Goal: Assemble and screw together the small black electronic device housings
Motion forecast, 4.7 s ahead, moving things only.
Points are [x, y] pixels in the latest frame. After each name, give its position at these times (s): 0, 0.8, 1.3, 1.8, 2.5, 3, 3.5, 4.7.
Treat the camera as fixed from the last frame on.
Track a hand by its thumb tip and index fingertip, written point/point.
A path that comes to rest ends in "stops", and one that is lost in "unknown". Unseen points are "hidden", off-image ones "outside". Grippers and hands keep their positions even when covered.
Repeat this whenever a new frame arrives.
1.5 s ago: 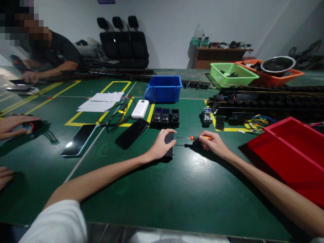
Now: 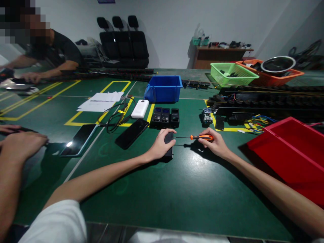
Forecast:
orange and black screwdriver: [198, 137] [199, 138] [198, 139] [199, 139] [203, 133] stops
black device with blue screen: [157, 116] [157, 116] [157, 116] [157, 116] [157, 116] [161, 115] [171, 118] [173, 118]
black device with blue screen: [166, 117] [166, 117] [166, 117] [166, 117] [166, 117] [168, 117] [180, 118] [180, 119]
black device with dark screen: [175, 117] [175, 117] [175, 117] [175, 117] [175, 117] [175, 118] [188, 119] [189, 119]
left hand: [174, 140]/[177, 134] [175, 140]/[177, 134] [174, 140]/[177, 133] [175, 141]/[177, 133] [173, 136]/[176, 132] [165, 116]/[164, 109] [167, 114]/[166, 107] [163, 117]/[164, 115]
right hand: [199, 140]/[201, 137] [199, 138]/[201, 140] [198, 141]/[198, 139] [199, 138]/[200, 141] [204, 132]/[205, 136] stops

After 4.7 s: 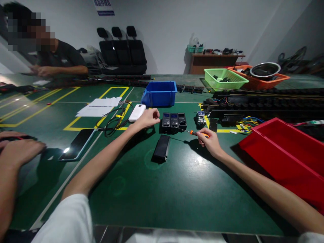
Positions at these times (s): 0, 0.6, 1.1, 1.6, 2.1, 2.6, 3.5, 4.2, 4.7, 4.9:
orange and black screwdriver: [197, 134] [199, 132] [196, 135] [191, 138] [198, 134] [193, 142] stops
black device housing: [161, 148] [161, 148] [164, 145] [163, 142] [164, 138] [161, 138] stops
left hand: [158, 120]/[159, 119] [184, 149]/[187, 148] [168, 148]/[171, 134] [171, 143]/[171, 130] [170, 140]/[163, 125] [170, 139]/[164, 127] stops
right hand: [197, 133]/[199, 136] [200, 131]/[201, 135] [196, 135]/[197, 137] [191, 141]/[191, 138] [198, 135]/[198, 134] [194, 146]/[193, 142] [192, 146]/[191, 143] stops

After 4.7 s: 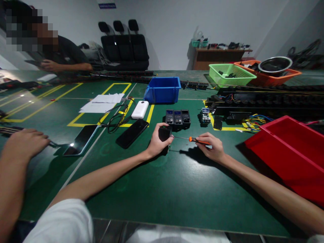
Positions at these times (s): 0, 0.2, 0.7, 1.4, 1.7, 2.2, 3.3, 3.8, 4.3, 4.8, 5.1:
black device housing: [165, 136] [164, 136] [164, 136] [164, 136] [164, 136] [164, 136] [164, 135] [168, 140] [168, 141] [167, 143] [167, 143]
left hand: [173, 138]/[167, 127] [173, 138]/[167, 127] [173, 138]/[167, 127] [173, 138]/[167, 127] [173, 139]/[167, 127] [173, 139]/[167, 127] [173, 137]/[166, 126] [174, 143]/[172, 127] [173, 145]/[172, 129] [172, 142]/[173, 134] [173, 142]/[173, 134]
right hand: [197, 144]/[196, 140] [197, 144]/[195, 142] [197, 146]/[195, 143] [196, 148]/[192, 144] [196, 142]/[193, 141] [195, 145]/[195, 141] [196, 140]/[195, 139] [195, 139]/[194, 137] [196, 138]/[194, 136] [195, 143]/[190, 142] [195, 144]/[190, 143]

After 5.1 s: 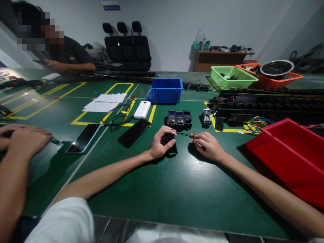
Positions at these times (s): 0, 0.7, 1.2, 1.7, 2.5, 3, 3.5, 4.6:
black device housing: [169, 143] [171, 143] [172, 143] [176, 143] [182, 143] stops
left hand: [175, 142]/[175, 134] [178, 143]/[177, 132] [178, 142]/[172, 126] [178, 145]/[171, 130] [185, 153]/[184, 138] [184, 152]/[184, 138] unknown
right hand: [196, 144]/[192, 144] [196, 145]/[192, 144] [196, 146]/[191, 143] [187, 155]/[185, 141] [192, 150]/[190, 137] stops

